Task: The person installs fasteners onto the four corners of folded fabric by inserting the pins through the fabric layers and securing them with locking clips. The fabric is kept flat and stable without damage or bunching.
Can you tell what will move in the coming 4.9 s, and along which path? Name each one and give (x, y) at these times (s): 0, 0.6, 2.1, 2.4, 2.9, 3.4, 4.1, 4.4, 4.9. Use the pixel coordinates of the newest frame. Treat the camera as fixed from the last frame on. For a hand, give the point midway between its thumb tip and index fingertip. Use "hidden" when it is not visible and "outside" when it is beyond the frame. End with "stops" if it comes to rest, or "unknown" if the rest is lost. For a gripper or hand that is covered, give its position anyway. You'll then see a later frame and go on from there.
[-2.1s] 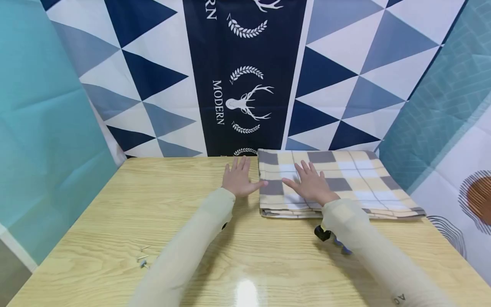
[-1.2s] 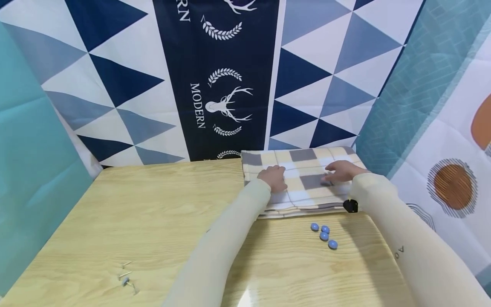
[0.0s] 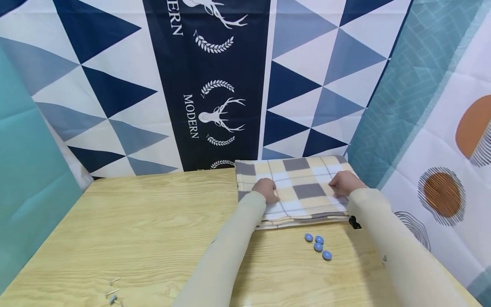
folded plaid fabric: (298, 191) (295, 190) (256, 196) (250, 196) (241, 195) (235, 194) (228, 195) (227, 195) (222, 196)
left hand: (286, 195) (281, 193) (241, 200) (236, 201) (229, 200) (222, 200) (214, 200) (211, 200) (206, 200)
right hand: (339, 190) (336, 189) (301, 190) (295, 190) (287, 192) (282, 191) (274, 193) (272, 193) (267, 194)

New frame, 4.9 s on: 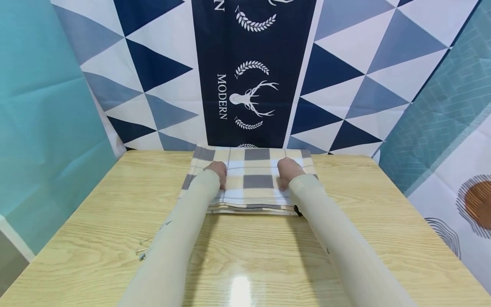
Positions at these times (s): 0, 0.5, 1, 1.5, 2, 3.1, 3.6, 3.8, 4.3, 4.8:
left hand: (231, 184) (225, 184) (223, 184) (221, 184) (223, 182) (180, 208) (153, 235) (149, 238) (148, 240) (154, 238)
right hand: (292, 183) (286, 182) (283, 182) (280, 182) (281, 182) (213, 201) (197, 204) stops

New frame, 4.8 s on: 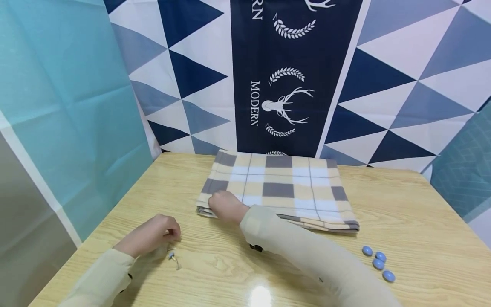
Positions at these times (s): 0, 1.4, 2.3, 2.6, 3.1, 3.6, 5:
metal fastener pin: (173, 236) (215, 176) (221, 169) (225, 167) hidden hidden hidden
left hand: (184, 239) (220, 181) (229, 172) (230, 170) (236, 163) (236, 170) (233, 172)
right hand: (225, 208) (234, 163) (238, 158) (236, 160) (234, 167) (235, 170) (240, 173)

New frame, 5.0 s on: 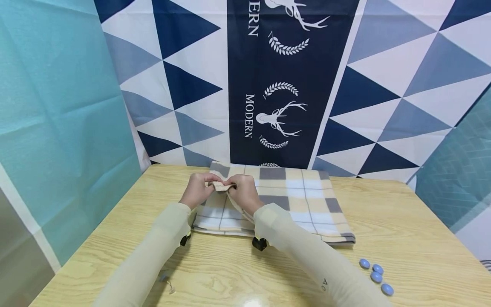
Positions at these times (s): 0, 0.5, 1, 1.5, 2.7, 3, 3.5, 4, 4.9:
round blue locking clip: (364, 263) (364, 263) (364, 263) (364, 263) (360, 259) (353, 251) (314, 214) (279, 189) (246, 177)
left hand: (228, 183) (227, 182) (231, 187) (229, 192) (230, 195) (228, 194) (227, 194) (224, 195) (228, 189)
right hand: (236, 184) (235, 183) (262, 188) (325, 203) (366, 262) (359, 252) (321, 217) (285, 190) (255, 177)

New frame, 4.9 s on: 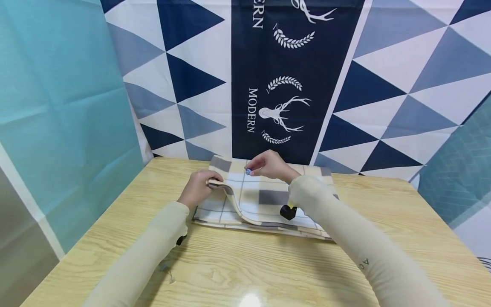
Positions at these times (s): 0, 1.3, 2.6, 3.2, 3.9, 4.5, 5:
round blue locking clip: (249, 171) (229, 173) (226, 175) (226, 174) (222, 180) hidden hidden
left hand: (230, 184) (231, 181) (230, 178) (229, 180) (226, 182) (213, 199) (196, 242)
right hand: (257, 172) (237, 172) (234, 175) (238, 175) (236, 192) (257, 168) (288, 154)

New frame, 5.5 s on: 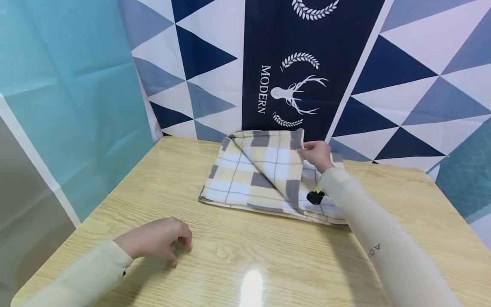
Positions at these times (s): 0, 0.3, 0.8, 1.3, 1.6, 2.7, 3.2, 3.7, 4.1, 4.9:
metal fastener pin: hidden hidden hidden (186, 249) (188, 243) (198, 209) (197, 203) (198, 201) (202, 195) (224, 163)
left hand: (188, 257) (187, 255) (185, 253) (186, 249) (191, 240) (201, 208) (202, 202) (203, 199) (213, 194) (235, 163)
right hand: (309, 148) (309, 152) (309, 156) (311, 157) (311, 152) (244, 202) (245, 203) (235, 196) (231, 176) (246, 157)

